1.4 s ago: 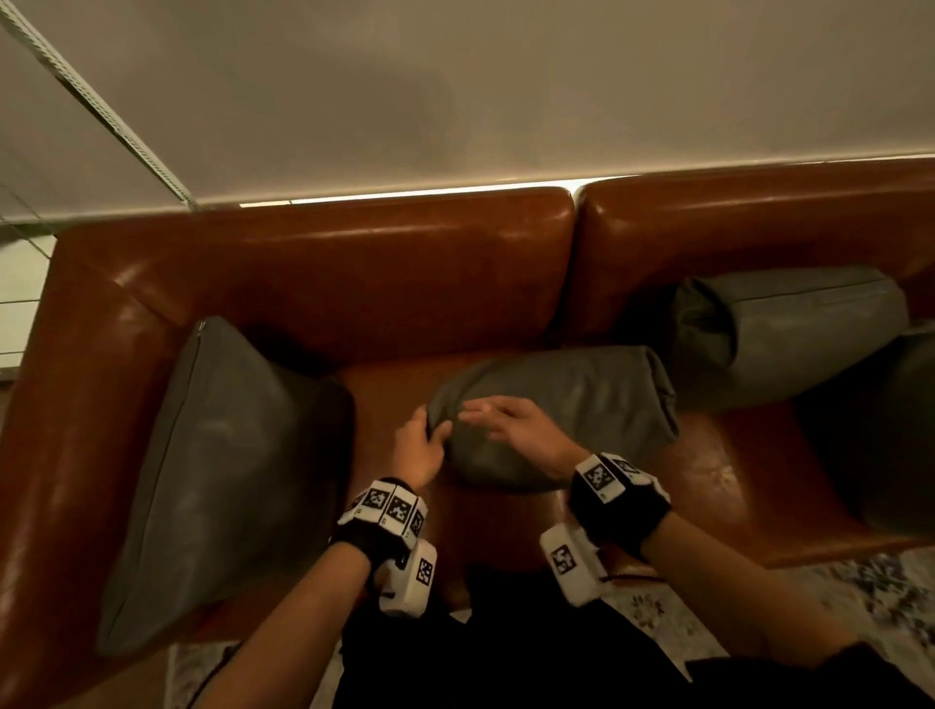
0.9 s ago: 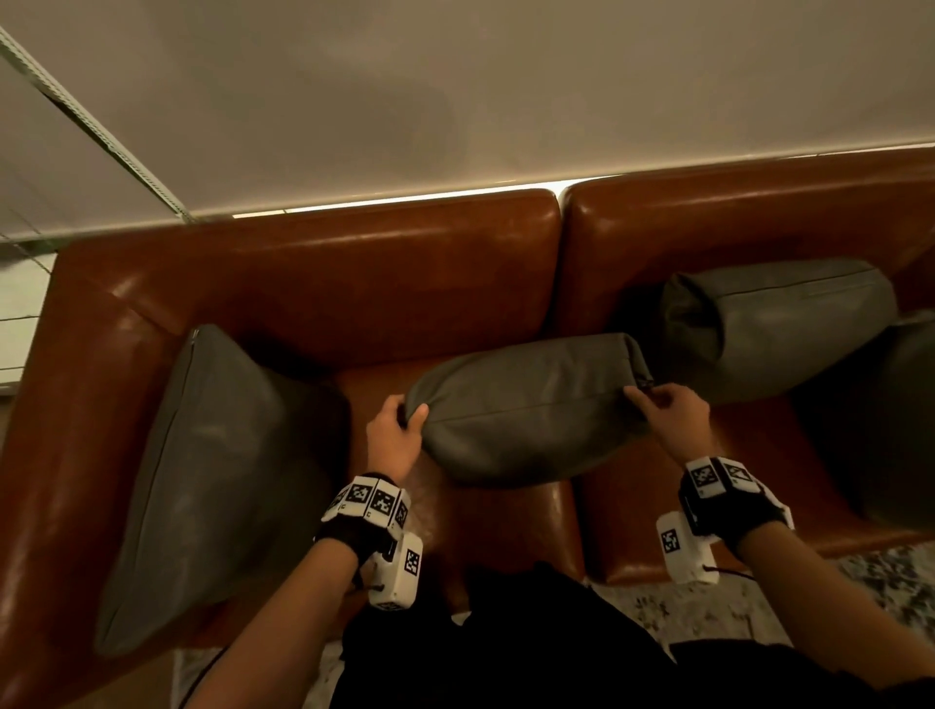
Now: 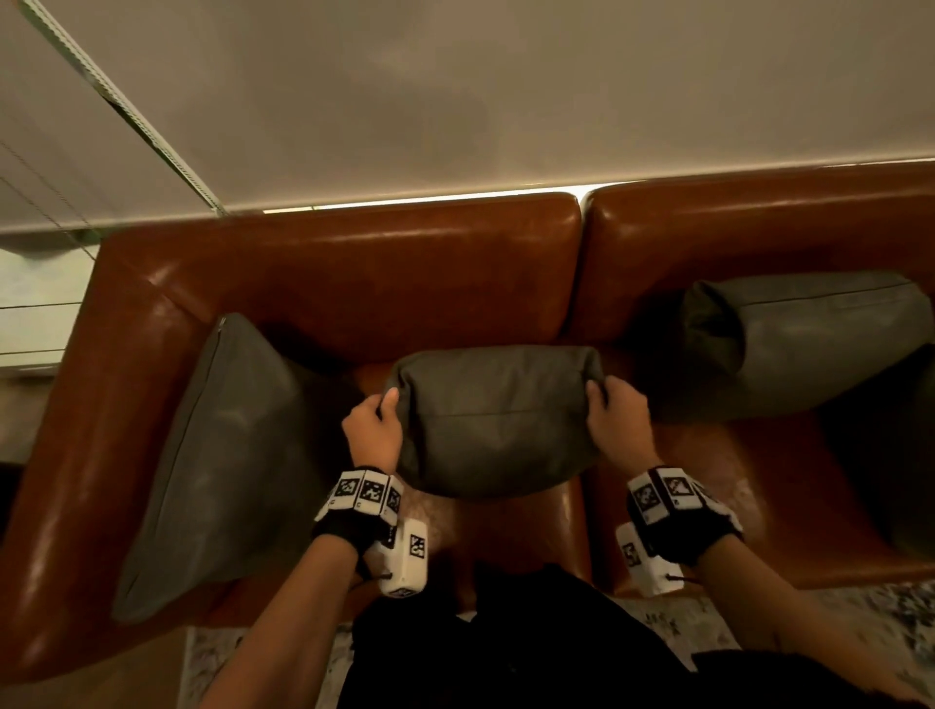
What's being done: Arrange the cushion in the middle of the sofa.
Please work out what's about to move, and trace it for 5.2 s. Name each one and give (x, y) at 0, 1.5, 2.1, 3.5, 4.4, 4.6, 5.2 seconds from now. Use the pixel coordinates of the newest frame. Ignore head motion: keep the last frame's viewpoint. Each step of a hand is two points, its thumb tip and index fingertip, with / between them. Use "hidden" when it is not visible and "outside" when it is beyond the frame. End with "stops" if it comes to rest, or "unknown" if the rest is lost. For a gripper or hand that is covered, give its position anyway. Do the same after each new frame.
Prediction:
grey rectangular cushion: (497, 418) (482, 418) (418, 395) (487, 416) stops
left hand: (387, 389)/(392, 407) (344, 387)/(329, 406) (559, 391)/(550, 379) (351, 400)/(364, 396) (330, 376)/(337, 398) (347, 377)/(351, 391) (352, 389)/(349, 388)
right hand: (594, 384)/(597, 401) (551, 348)/(547, 336) (535, 357)/(536, 375) (633, 379)/(640, 379) (663, 385)/(653, 392) (656, 389)/(640, 403) (613, 371)/(626, 386)

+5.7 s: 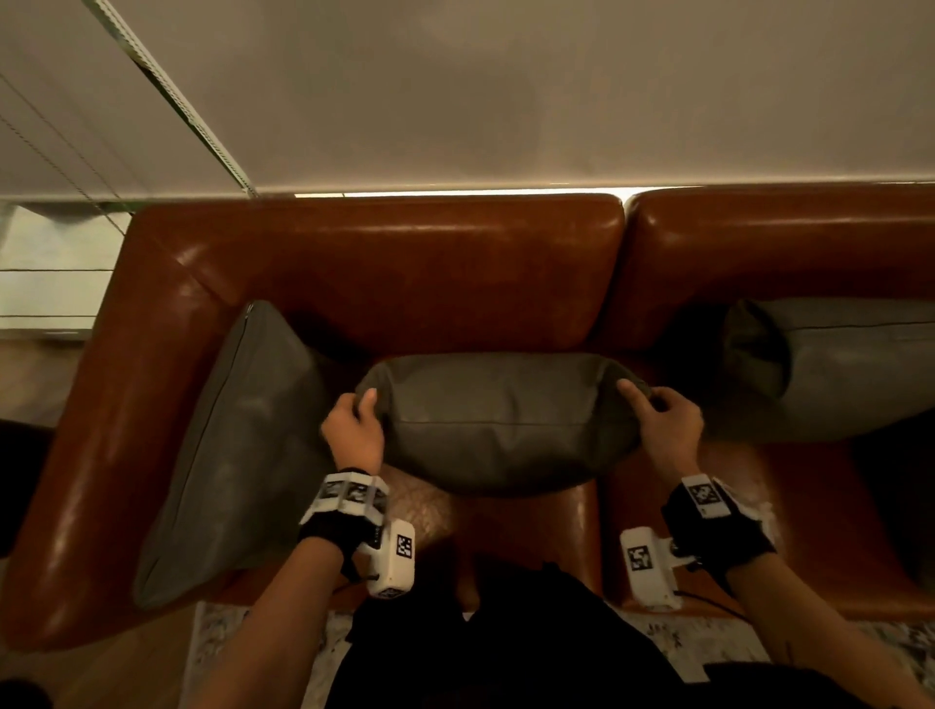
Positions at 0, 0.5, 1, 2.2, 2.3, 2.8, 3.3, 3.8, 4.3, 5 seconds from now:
grey rectangular cushion: (500, 421) (527, 379) (478, 335) (485, 331) (485, 335) (484, 325) (472, 331) (471, 337) (475, 339) (482, 338)
left hand: (365, 388)/(364, 411) (405, 404)/(393, 379) (420, 361)/(365, 322) (461, 330)/(469, 253) (465, 334)/(480, 259) (474, 331)/(468, 279) (456, 347)/(451, 302) (352, 308)/(350, 333) (352, 293)/(351, 318) (356, 291)/(358, 305)
right hand: (631, 383)/(636, 399) (466, 279)/(502, 296) (462, 405)/(438, 369) (506, 402)/(489, 398) (500, 423)/(474, 413) (493, 387)/(481, 330) (499, 338)/(491, 296) (597, 286)/(605, 309) (605, 292)/(610, 308) (384, 308)/(385, 291)

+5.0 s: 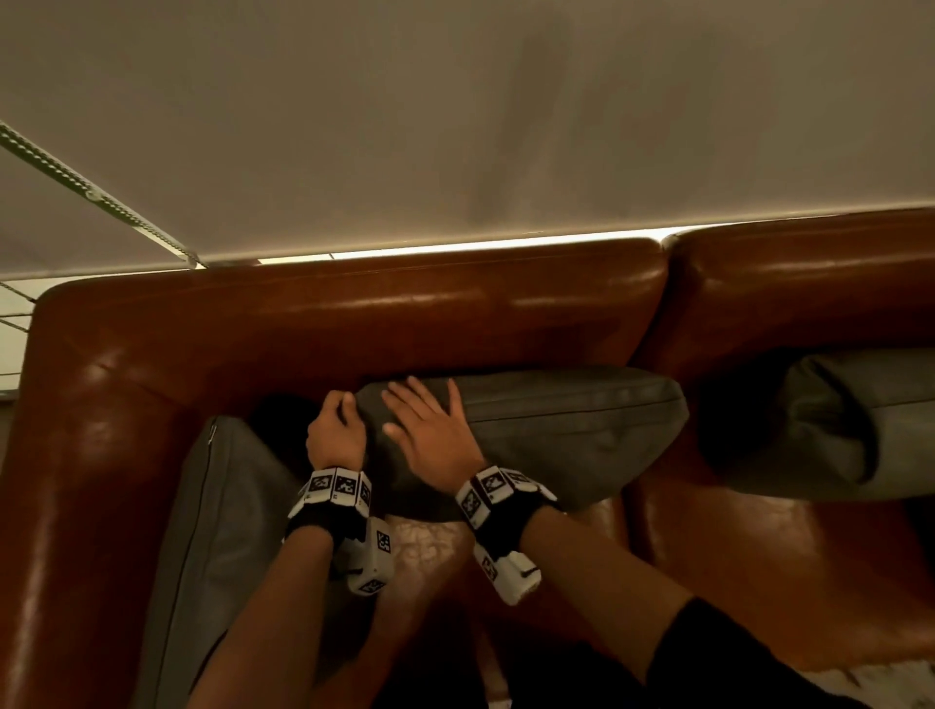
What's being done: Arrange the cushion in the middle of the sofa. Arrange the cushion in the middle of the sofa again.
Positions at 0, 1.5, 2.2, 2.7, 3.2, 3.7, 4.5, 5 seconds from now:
grey rectangular cushion: (511, 441) (504, 445) (495, 436) (495, 438) (501, 441) (500, 440) (487, 441) (462, 437)
left hand: (347, 394)/(350, 405) (327, 428)/(333, 437) (326, 389)/(318, 398) (322, 408)/(317, 422) (396, 385)/(370, 361) (393, 436)/(385, 409) (347, 484)/(311, 466) unknown
right hand: (389, 425)/(385, 392) (691, 389)/(675, 410) (669, 361)/(659, 384) (662, 397)/(661, 424) (667, 401)/(673, 430) (660, 404)/(666, 429) (680, 399)/(678, 409) (934, 445)/(931, 428)

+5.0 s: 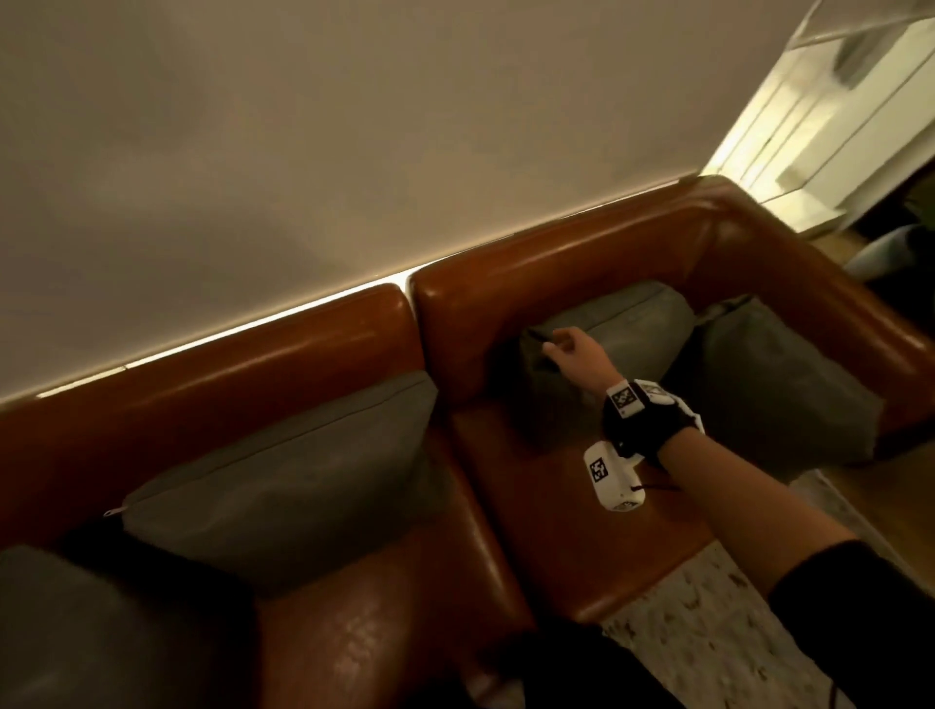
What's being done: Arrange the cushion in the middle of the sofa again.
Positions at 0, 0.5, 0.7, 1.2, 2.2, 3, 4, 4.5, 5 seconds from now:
grey rectangular cushion: (611, 348) (593, 360) (589, 358) (585, 433) (600, 448) (603, 462) (670, 420) (615, 436) (621, 436)
right hand: (545, 343)/(554, 336) (685, 298)/(693, 291) (672, 294)/(684, 282) (697, 368)/(690, 360) (715, 375)/(703, 377) (712, 421)/(715, 428) (660, 371)/(679, 382) (720, 374)/(730, 352) (738, 361)/(735, 368)

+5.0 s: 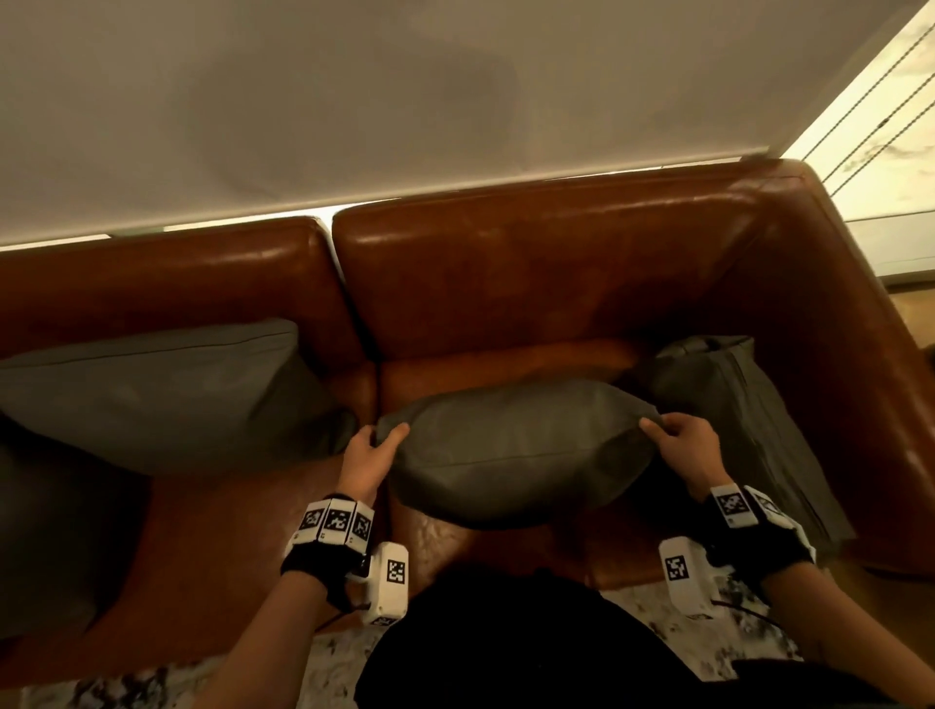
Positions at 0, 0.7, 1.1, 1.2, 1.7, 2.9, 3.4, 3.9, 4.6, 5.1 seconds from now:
grey rectangular cushion: (514, 450) (487, 443) (484, 435) (499, 435) (479, 433) (473, 424) (468, 428) (477, 436) (469, 434) (479, 428)
left hand: (405, 424)/(397, 427) (383, 418)/(376, 442) (358, 390)/(344, 426) (389, 387)/(371, 423) (296, 417)/(291, 436) (391, 458)/(386, 444) (372, 467)/(380, 456) (372, 434)/(351, 442) (376, 437)/(343, 421) (348, 412)/(365, 433)
right hand: (642, 418)/(642, 424) (573, 397)/(581, 417) (627, 386)/(633, 407) (607, 394)/(637, 379) (501, 386)/(497, 368) (562, 413)/(573, 386) (561, 406)/(571, 402) (583, 409)/(617, 438) (569, 393)/(592, 427) (592, 358)/(585, 379)

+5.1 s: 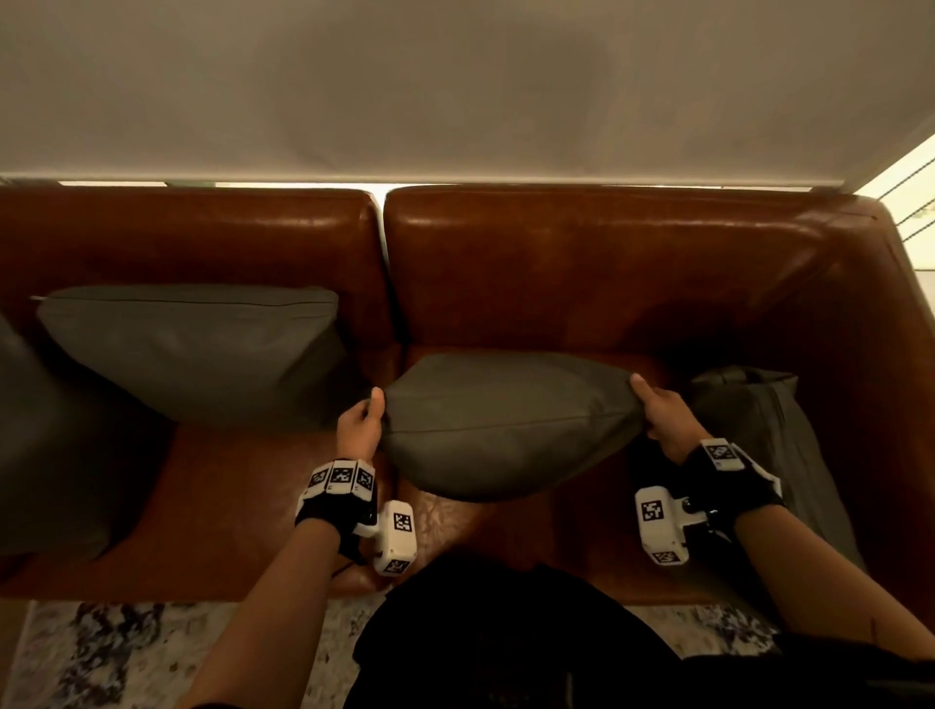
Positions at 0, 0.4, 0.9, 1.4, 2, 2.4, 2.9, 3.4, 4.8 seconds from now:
grey rectangular cushion: (507, 424) (490, 407) (484, 411) (484, 413) (497, 406) (488, 400) (530, 347) (525, 337) (537, 336)
left hand: (381, 388)/(395, 411) (390, 399)/(386, 392) (372, 404)/(368, 403) (373, 398)/(372, 405) (380, 380)/(375, 389) (336, 386)/(343, 408) (379, 357)/(365, 351) (484, 382)/(433, 327) (504, 344)/(526, 295)
right hand: (631, 371)/(619, 391) (596, 381)/(603, 384) (622, 374)/(619, 386) (607, 386)/(604, 386) (609, 353)/(618, 369) (629, 344)/(636, 369) (534, 250)/(561, 282) (544, 425)/(508, 377) (558, 350)/(545, 287)

